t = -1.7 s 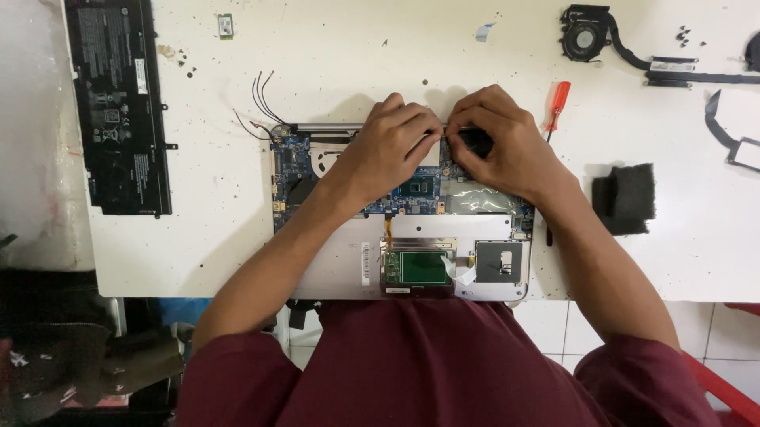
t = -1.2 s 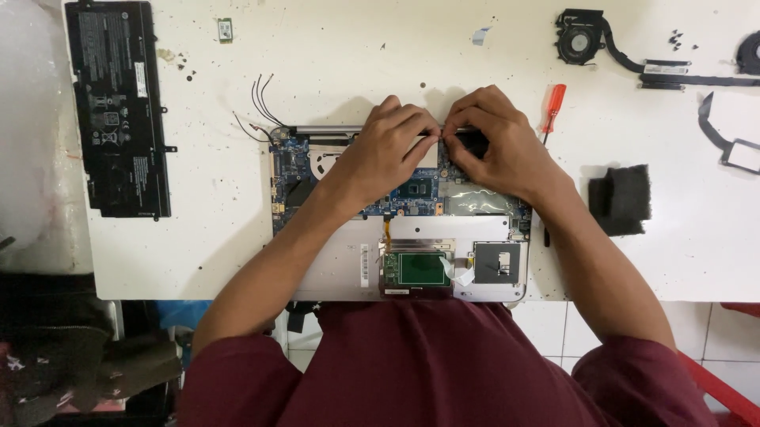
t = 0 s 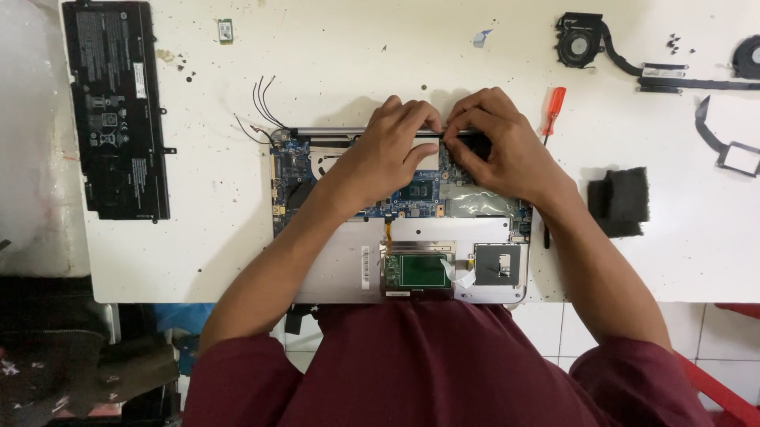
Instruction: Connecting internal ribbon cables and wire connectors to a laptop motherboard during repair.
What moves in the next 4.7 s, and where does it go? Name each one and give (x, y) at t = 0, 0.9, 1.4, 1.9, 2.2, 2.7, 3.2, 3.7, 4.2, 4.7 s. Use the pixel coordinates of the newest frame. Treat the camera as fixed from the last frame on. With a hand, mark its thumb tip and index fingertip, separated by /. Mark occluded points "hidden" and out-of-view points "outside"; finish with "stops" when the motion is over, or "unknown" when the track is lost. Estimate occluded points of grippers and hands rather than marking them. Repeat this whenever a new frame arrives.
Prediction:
black laptop cable with connector: (449, 135) (494, 152) (498, 156) (506, 149) (507, 141) (513, 128) hidden hidden hidden (494, 152)
left hand: (438, 144)/(439, 135) (436, 158)/(441, 143) (488, 152)/(486, 143) (501, 150)/(495, 147) (488, 133)/(487, 132) (442, 140)/(443, 136) (444, 142)/(435, 144) (445, 139)/(436, 141) (448, 141)/(440, 139) (442, 142)/(443, 138)
right hand: (449, 143)/(453, 138) (529, 103)/(516, 103) (502, 168)/(503, 153) (504, 159)/(504, 148) (509, 147)/(507, 133) (520, 126)/(523, 105) (460, 144)/(463, 137) (449, 142)/(452, 135) (449, 142)/(451, 135) (505, 157)/(492, 143)

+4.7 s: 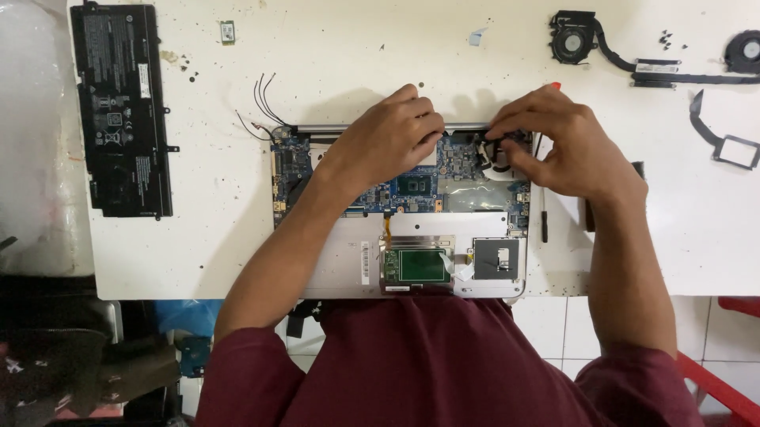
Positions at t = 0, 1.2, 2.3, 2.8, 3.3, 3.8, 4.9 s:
black laptop cable with connector: (487, 145) (486, 135) (486, 134) (497, 132) (499, 132) (503, 129) (507, 131)
left hand: (437, 137)/(438, 133) (469, 148)/(472, 139) (442, 151)/(466, 145) (443, 147)/(474, 143) (434, 151)/(474, 132) (449, 146)/(488, 138) (452, 144)/(494, 130)
right hand: (499, 150)/(485, 136) (486, 137)/(487, 134) (482, 139)/(489, 130) (517, 114)/(513, 108) (502, 143)/(508, 127) (514, 136)/(512, 130) (517, 145)/(513, 130)

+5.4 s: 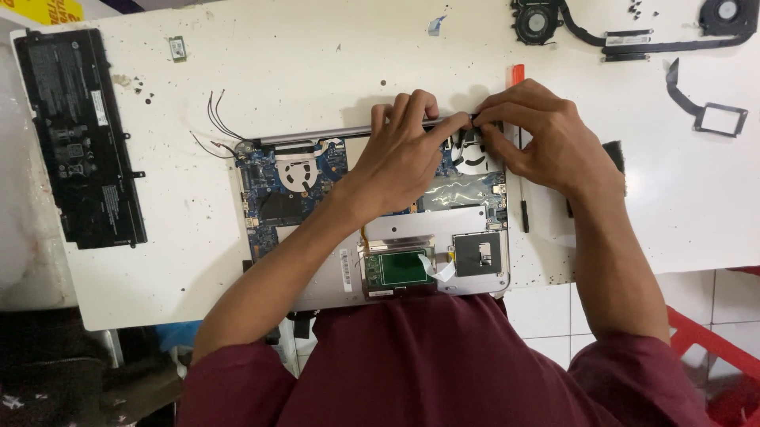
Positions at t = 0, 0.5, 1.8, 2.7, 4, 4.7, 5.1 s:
left hand: (421, 144)/(462, 118) (447, 154)/(461, 124) (458, 132)/(450, 126) (423, 149)/(448, 135) (432, 151)/(452, 145) (434, 160)/(459, 145) (434, 160)/(465, 132)

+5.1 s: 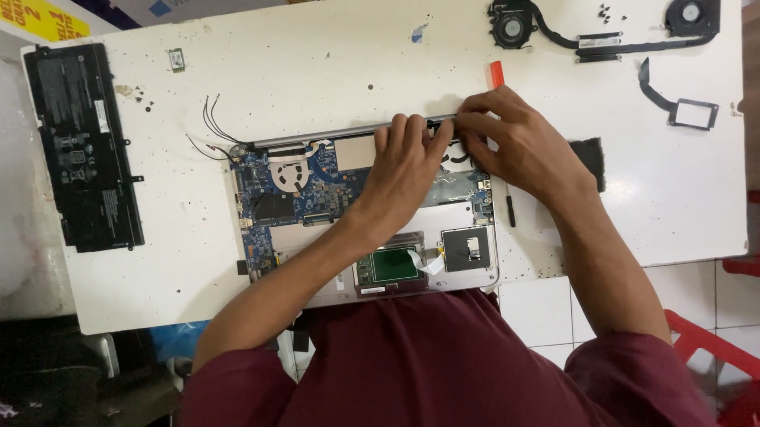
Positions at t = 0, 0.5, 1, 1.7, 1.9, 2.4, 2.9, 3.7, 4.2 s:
black laptop cable with connector: (455, 127) (456, 130) (432, 131) (432, 134) (434, 135) (429, 137) stops
left hand: (420, 157)/(447, 128) (416, 147)/(441, 131) (415, 136)/(424, 130) (426, 143)/(425, 141) (430, 140)/(428, 138) (422, 135)/(423, 134) (422, 141)/(422, 136) (417, 149)/(423, 142) (417, 148)/(423, 135)
right hand: (462, 135)/(454, 127) (452, 136)/(450, 123) (434, 146)/(439, 141) (439, 135)/(436, 132) (440, 140)/(436, 134) (436, 148)/(433, 144) (433, 149)/(428, 141) (428, 151)/(426, 146) (428, 146)/(429, 152)

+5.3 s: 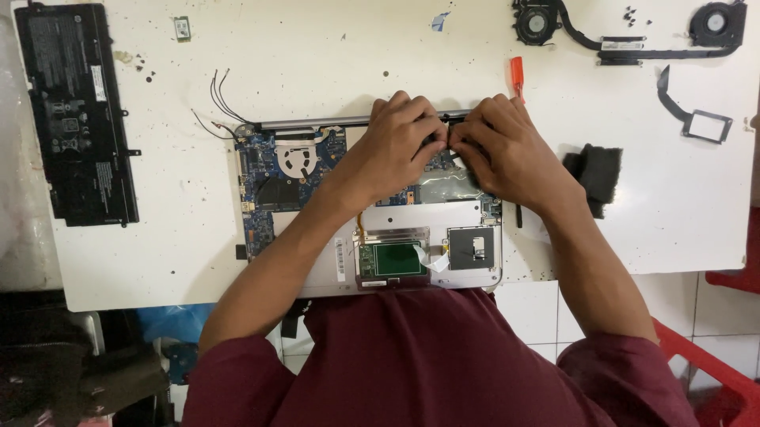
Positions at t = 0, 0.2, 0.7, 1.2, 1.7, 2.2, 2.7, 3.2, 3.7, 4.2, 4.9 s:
left hand: (443, 143)/(439, 143) (442, 142)/(440, 142) (437, 145)/(437, 142) (436, 149)/(436, 146) (420, 166)/(434, 162) (402, 162)/(434, 155) (403, 167)/(431, 151) (404, 167)/(432, 149) (401, 164)/(438, 151) (434, 153)/(445, 138) (450, 143)/(446, 137)
right hand: (451, 145)/(456, 140) (450, 144)/(456, 139) (448, 139)/(450, 143) (448, 141)/(449, 143) (453, 140)/(452, 144) (451, 146)/(450, 143) (448, 149)/(447, 143) (446, 147)/(451, 149) (457, 137)/(455, 133) (456, 140)/(459, 136) (457, 131)/(459, 129)

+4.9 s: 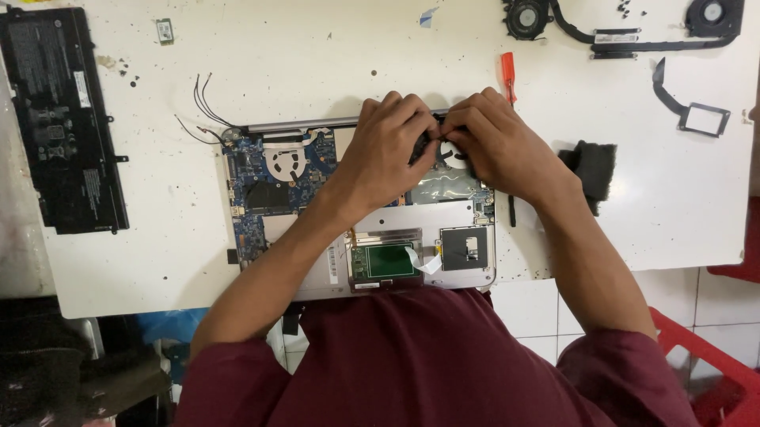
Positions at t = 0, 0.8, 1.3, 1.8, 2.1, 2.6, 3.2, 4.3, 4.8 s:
red-handled screwdriver: (508, 81) (508, 81) (508, 81) (508, 81) (508, 81) (508, 81) (508, 81) (487, 70) (495, 83)
left hand: (437, 143)/(434, 138) (433, 150)/(427, 148) (438, 148)/(429, 149) (422, 138)/(421, 131) (418, 134)/(418, 130) (414, 136)/(416, 131) (413, 139)/(427, 137) (408, 141)/(427, 131) (402, 133)/(424, 141)
right hand: (445, 131)/(446, 130) (436, 144)/(441, 131) (440, 148)/(441, 137) (435, 146)/(441, 137) (436, 146)/(439, 136) (433, 146)/(438, 140) (461, 115)/(457, 117) (465, 103)/(461, 109) (431, 145)/(439, 141)

